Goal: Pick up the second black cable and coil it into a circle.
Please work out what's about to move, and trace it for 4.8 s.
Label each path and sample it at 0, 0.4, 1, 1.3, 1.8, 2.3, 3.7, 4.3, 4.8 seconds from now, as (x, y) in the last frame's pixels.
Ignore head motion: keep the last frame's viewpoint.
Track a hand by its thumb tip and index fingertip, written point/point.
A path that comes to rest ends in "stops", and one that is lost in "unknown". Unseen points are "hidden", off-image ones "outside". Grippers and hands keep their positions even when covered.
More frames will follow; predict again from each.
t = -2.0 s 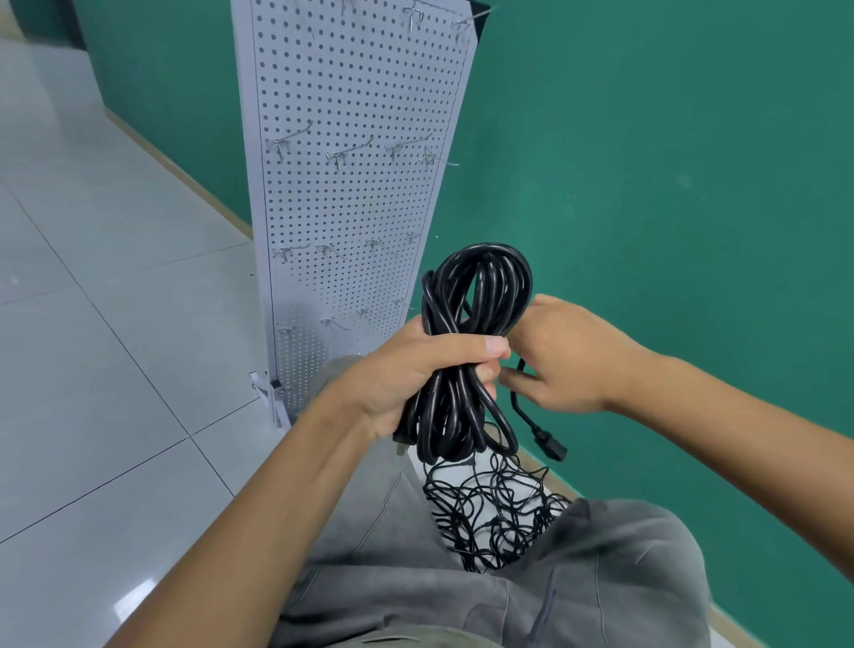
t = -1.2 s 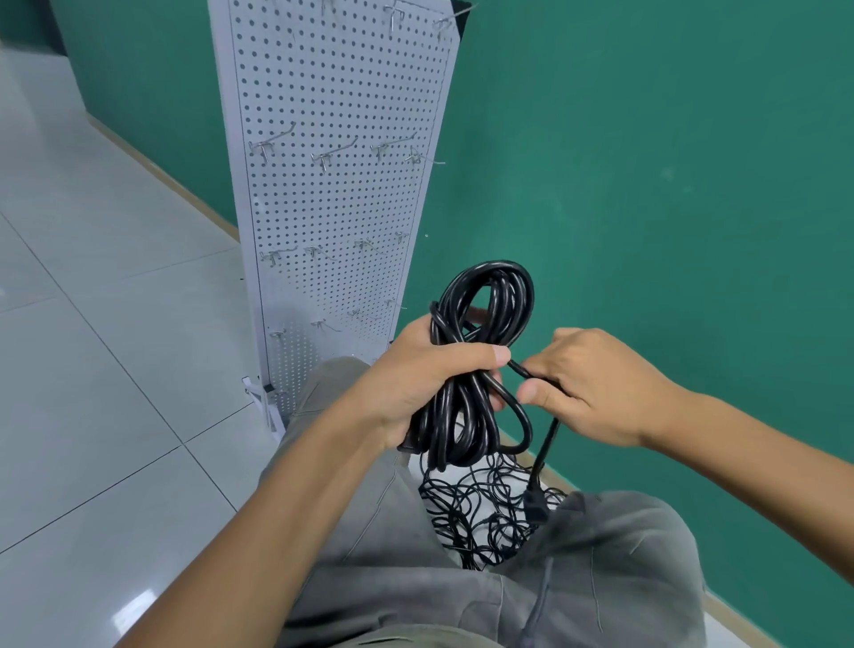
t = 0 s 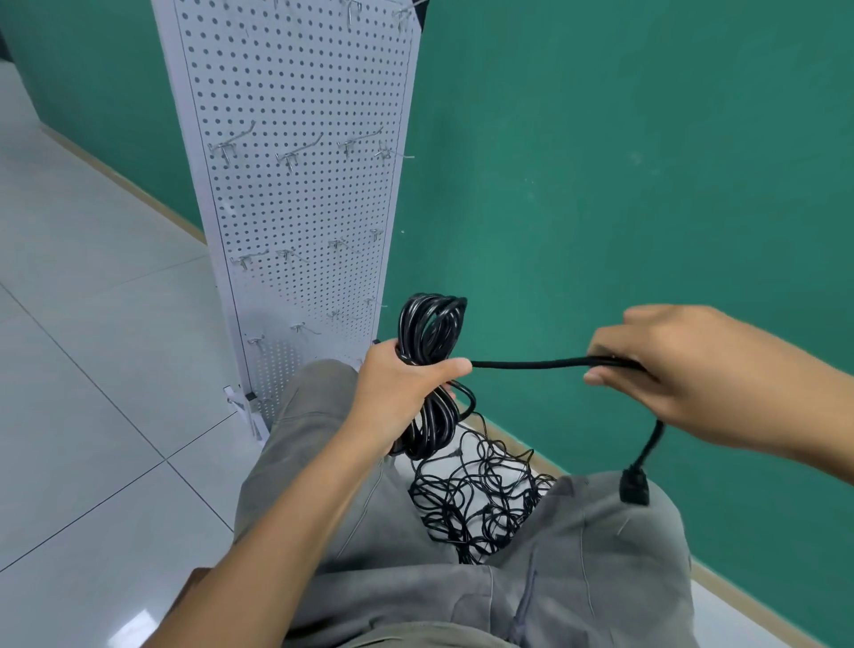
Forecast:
black extension cable: (430, 374) (462, 413) (436, 404) (489, 435) (469, 363) (473, 366) (406, 336) (418, 341) (465, 372)
left hand: (474, 362)/(433, 372) (517, 418)/(468, 418) (464, 405)/(443, 405) (512, 446)/(509, 422) (513, 361)/(501, 356) (511, 337)/(489, 346) (429, 302)/(420, 324) (442, 310)/(437, 328) (488, 352)/(480, 352)
right hand: (589, 380)/(604, 382) (530, 325)/(548, 335) (526, 271)/(562, 263) (496, 272)/(507, 279) (526, 322)/(522, 334) (499, 360)/(559, 387) (525, 449)/(510, 449) (484, 369)/(472, 370) (530, 394)/(540, 413)

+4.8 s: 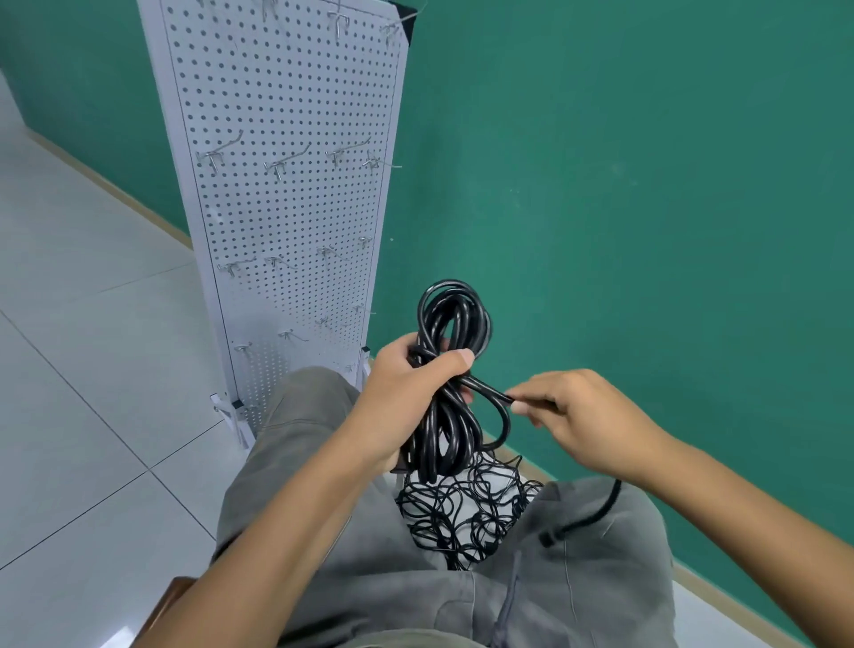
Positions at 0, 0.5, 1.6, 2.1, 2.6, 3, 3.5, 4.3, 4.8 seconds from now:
black extension cable: (447, 378) (439, 421) (465, 378) (458, 379) (445, 378) (429, 390) (444, 416) (484, 424) (468, 409)
left hand: (469, 358)/(461, 358) (500, 429)/(456, 406) (488, 362)/(480, 355) (470, 345)/(465, 344) (465, 341)/(453, 350) (455, 358)/(432, 369) (487, 382)/(471, 384) (506, 383)/(507, 378) (474, 341)/(513, 375)
right hand: (511, 400)/(521, 418) (532, 368)/(509, 367) (541, 238)/(460, 336) (474, 363)/(463, 350) (469, 354)/(480, 392) (493, 390)/(495, 400) (524, 386)/(484, 383) (504, 309)/(496, 339) (540, 302)/(511, 336)

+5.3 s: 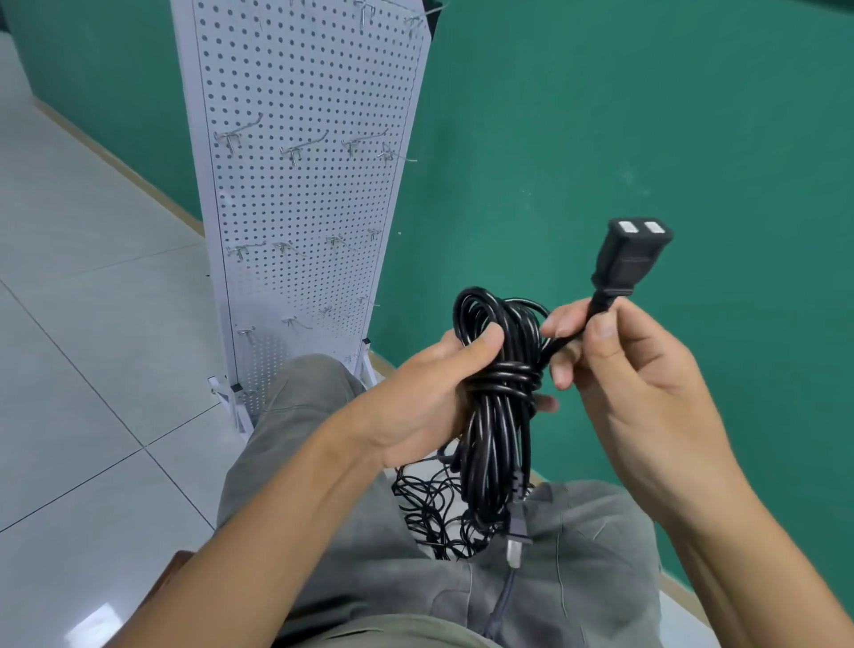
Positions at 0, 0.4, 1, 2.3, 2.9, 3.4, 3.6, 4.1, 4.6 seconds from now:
black extension cable: (499, 398) (500, 389) (495, 386) (489, 407) (474, 392) (500, 395) (503, 397) (504, 398) (507, 390)
left hand: (501, 335)/(519, 339) (535, 334)/(533, 346) (523, 321)/(494, 325) (524, 344)/(493, 331) (492, 333)/(459, 331) (488, 316)/(497, 326) (490, 314)/(494, 328) (497, 322)/(503, 337) (502, 330)/(510, 326)
right hand: (591, 308)/(554, 337) (587, 331)/(567, 323) (593, 299)/(559, 333) (542, 310)/(534, 310) (551, 325)/(543, 314) (560, 335)/(566, 331) (539, 348)/(550, 334) (520, 354)/(523, 344) (521, 345)/(522, 334)

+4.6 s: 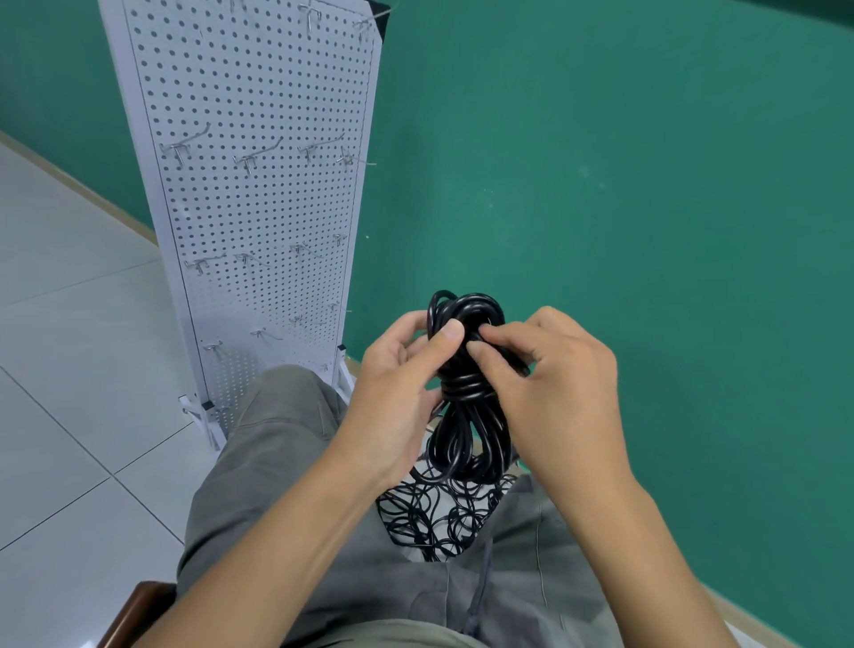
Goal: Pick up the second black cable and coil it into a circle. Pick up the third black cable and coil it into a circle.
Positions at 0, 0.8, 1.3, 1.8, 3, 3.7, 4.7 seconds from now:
black extension cable: (467, 389) (466, 397) (460, 393) (457, 356) (383, 317) (324, 448) (328, 446)
black extension cable: hidden hidden hidden hidden (426, 392) (406, 492) (402, 509)
left hand: (457, 329)/(467, 325) (451, 330)/(465, 329) (440, 328)/(457, 328) (450, 304)/(468, 305) (401, 289)/(396, 285) (351, 424)/(346, 416) (353, 425)/(349, 422)
right hand: (479, 343)/(478, 333) (481, 365)/(475, 334) (480, 354)/(489, 324) (473, 320)/(471, 310) (414, 299)/(419, 293) (381, 453)/(382, 456) (374, 479)/(380, 483)

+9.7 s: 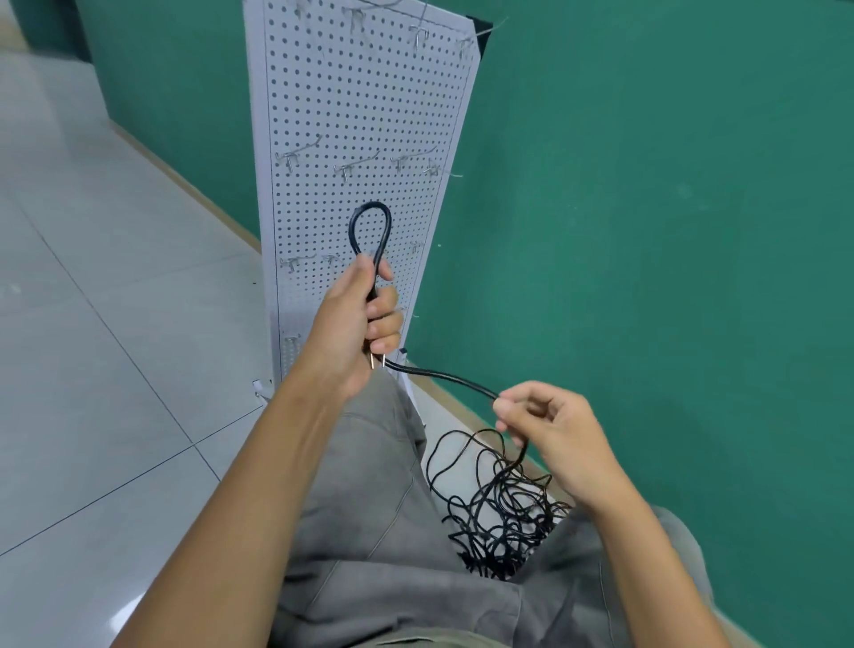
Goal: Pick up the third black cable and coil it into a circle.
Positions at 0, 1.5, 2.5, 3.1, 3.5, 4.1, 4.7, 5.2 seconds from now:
black extension cable: (375, 297) (473, 341) (514, 369) (530, 382) (496, 358) (371, 302) (490, 356) (486, 347)
left hand: (367, 257)/(387, 278) (487, 314)/(480, 350) (531, 358)/(526, 401) (562, 384)/(560, 407) (507, 333)/(512, 365) (366, 276)/(383, 298) (489, 324)/(500, 365) (511, 337)/(519, 362)
right hand: (495, 406)/(496, 413) (543, 413)/(530, 406) (558, 334)/(547, 341) (554, 285)/(543, 295) (553, 308)/(486, 320) (466, 443)/(463, 448) (500, 352)/(503, 347) (523, 349)/(528, 330)

